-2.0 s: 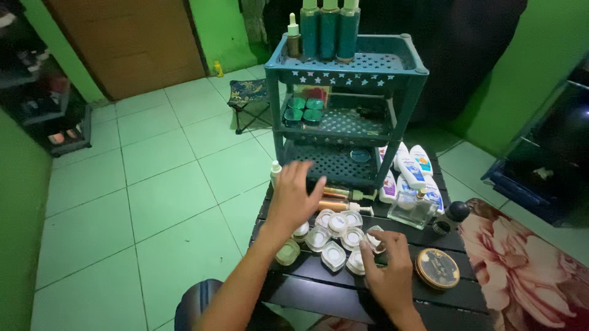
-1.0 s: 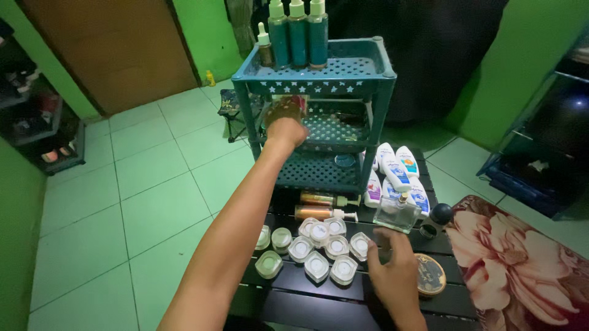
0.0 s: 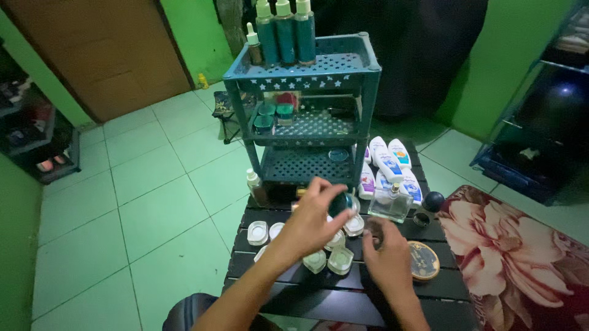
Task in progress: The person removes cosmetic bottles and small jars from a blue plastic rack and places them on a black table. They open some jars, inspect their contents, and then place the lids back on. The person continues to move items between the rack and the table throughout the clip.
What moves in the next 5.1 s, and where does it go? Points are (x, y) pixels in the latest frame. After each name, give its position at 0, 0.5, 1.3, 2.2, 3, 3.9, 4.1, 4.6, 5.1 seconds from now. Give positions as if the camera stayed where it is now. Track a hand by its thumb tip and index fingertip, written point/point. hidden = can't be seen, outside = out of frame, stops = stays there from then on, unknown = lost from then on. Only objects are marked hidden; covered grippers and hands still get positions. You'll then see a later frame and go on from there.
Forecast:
small green-lidded cosmetic jar: (341, 204) (369, 245) (367, 248) (358, 244) stops
left hand: (351, 215)/(342, 188) (368, 259)/(379, 222) (307, 227)/(306, 212) (267, 230)/(273, 220) (266, 233)/(267, 224) (272, 239)/(272, 228) (275, 239)/(273, 227) (271, 236)/(269, 225) (264, 171)/(260, 159)
right hand: (366, 233)/(371, 222) (368, 265)/(378, 227) (365, 262)/(367, 230) (358, 255)/(367, 233) (350, 251)/(361, 235) (313, 271)/(323, 241) (306, 269)/(317, 244) (288, 254)/(302, 238) (285, 142)/(293, 137)

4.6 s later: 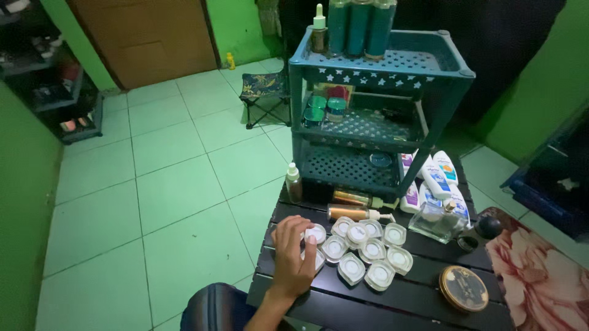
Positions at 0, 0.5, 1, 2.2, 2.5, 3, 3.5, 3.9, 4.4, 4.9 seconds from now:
small green-lidded cosmetic jar: (337, 108) (337, 108) (338, 108) (370, 138) (369, 197) (317, 219) (285, 251) (292, 254) stops
left hand: (312, 238)/(311, 226) (317, 168)/(313, 153) (333, 125)/(330, 125) (351, 147)/(340, 130) (369, 209)/(365, 187) (321, 227)/(313, 205) (291, 262)/(282, 238) (293, 259)/(279, 233) (329, 159)/(317, 141) (316, 153)/(316, 123)
right hand: (364, 273)/(381, 258) (345, 139)/(353, 135) (342, 116)/(352, 104) (368, 154)/(386, 130) (372, 221)/(380, 189) (388, 234)/(389, 218) (393, 243)/(392, 228) (387, 245)/(387, 230) (354, 185)/(359, 172) (327, 127)/(337, 114)

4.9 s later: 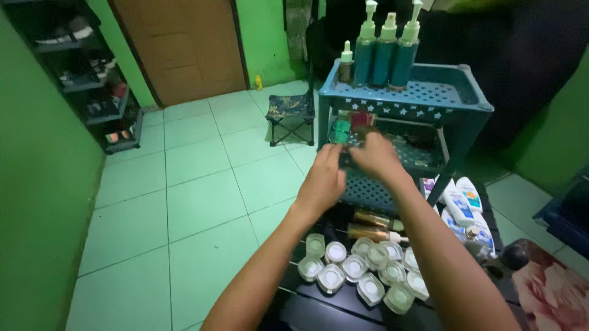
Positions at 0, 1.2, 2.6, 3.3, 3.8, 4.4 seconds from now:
small green-lidded cosmetic jar: (340, 139) (355, 156) (349, 300) (346, 295) stops
left hand: (338, 171)/(340, 143) (352, 199)/(335, 154) (351, 326)/(352, 293) (355, 281)/(348, 248) (344, 202)/(334, 171) (338, 197)/(329, 168)
right hand: (349, 148)/(359, 136) (357, 171)/(369, 147) (379, 320)/(381, 303) (375, 272)/(377, 258) (348, 145)/(356, 130) (335, 135)/(360, 124)

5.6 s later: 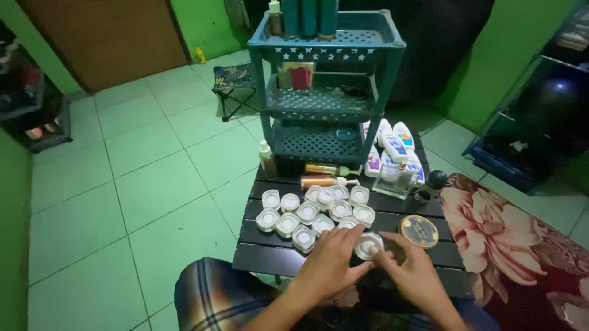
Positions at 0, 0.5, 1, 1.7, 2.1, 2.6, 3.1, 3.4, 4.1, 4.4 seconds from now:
small dark cosmetic container: hidden hidden hidden hidden hidden (390, 195) (389, 216) (390, 220) hidden hidden
left hand: (370, 267)/(361, 225) (356, 261)/(348, 234) (323, 213)/(317, 196) (288, 185)/(282, 173) (284, 186)/(279, 175) (287, 187)/(282, 176) (288, 189)/(284, 179) (289, 189)/(284, 179) (299, 188)/(293, 177) (298, 191)/(293, 178)
right hand: (374, 251)/(380, 237) (381, 243)/(386, 241) (358, 204)/(366, 196) (333, 141)/(334, 139) (332, 144)/(333, 144) (390, 195)/(395, 190) (391, 213)/(395, 207) (391, 219)/(398, 215) (366, 198)/(376, 183) (347, 199)/(352, 184)

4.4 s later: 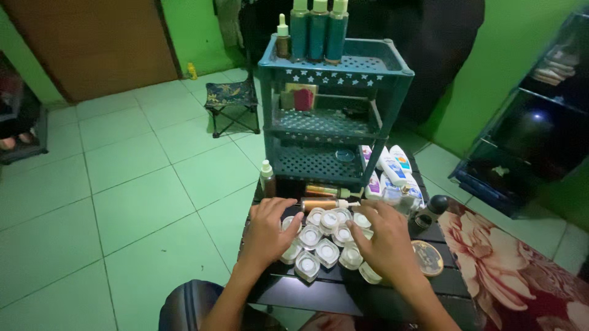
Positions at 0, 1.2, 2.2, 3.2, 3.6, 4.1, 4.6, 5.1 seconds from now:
blue pump bottle: (336, 35) (330, 34) outside (299, 192) (313, 197) (343, 200) (308, 193) (300, 190)
left hand: (300, 217)/(294, 202) (304, 32)/outside (334, 36)/outside (293, 207)/(292, 183) (306, 212)/(313, 186) (328, 205)/(332, 183) (294, 199)/(295, 183) (289, 205)/(284, 186)
right hand: (351, 225)/(356, 210) (328, 28)/(349, 5) (359, 1)/outside (324, 185)/(324, 187) (347, 195)/(346, 197) (377, 213)/(380, 209) (340, 194)/(340, 188) (331, 188)/(332, 178)

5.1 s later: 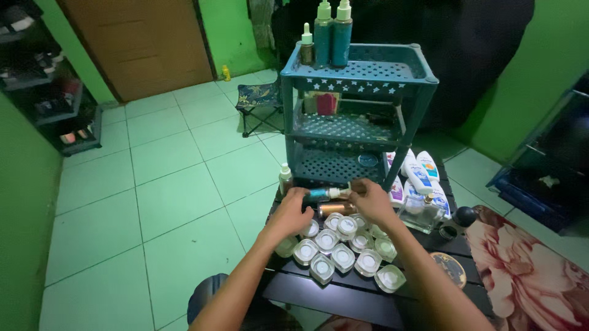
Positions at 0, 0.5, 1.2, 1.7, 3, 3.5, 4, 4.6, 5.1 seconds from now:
blue pump bottle: (320, 195) (317, 199) (312, 193) (312, 193) (312, 193) (312, 193) (310, 196) (307, 197) (322, 196)
blue spray bottle: (341, 40) (341, 40) (341, 40) (339, 43) (332, 194) (313, 205) (312, 212) stops
left hand: (309, 209)/(305, 191) (309, 213)/(305, 196) (312, 56)/(308, 47) (314, 41)/(310, 29) (321, 204)/(323, 183) (305, 215)/(304, 198) (301, 215)/(299, 201) (302, 208)/(300, 194) (328, 210)/(324, 189)
right hand: (351, 195)/(353, 185) (356, 193)/(358, 185) (348, 42)/(355, 34) (331, 38)/(350, 16) (363, 190)/(357, 183) (337, 201)/(336, 196) (335, 198)/(333, 194) (340, 191)/(337, 188) (361, 199)/(366, 186)

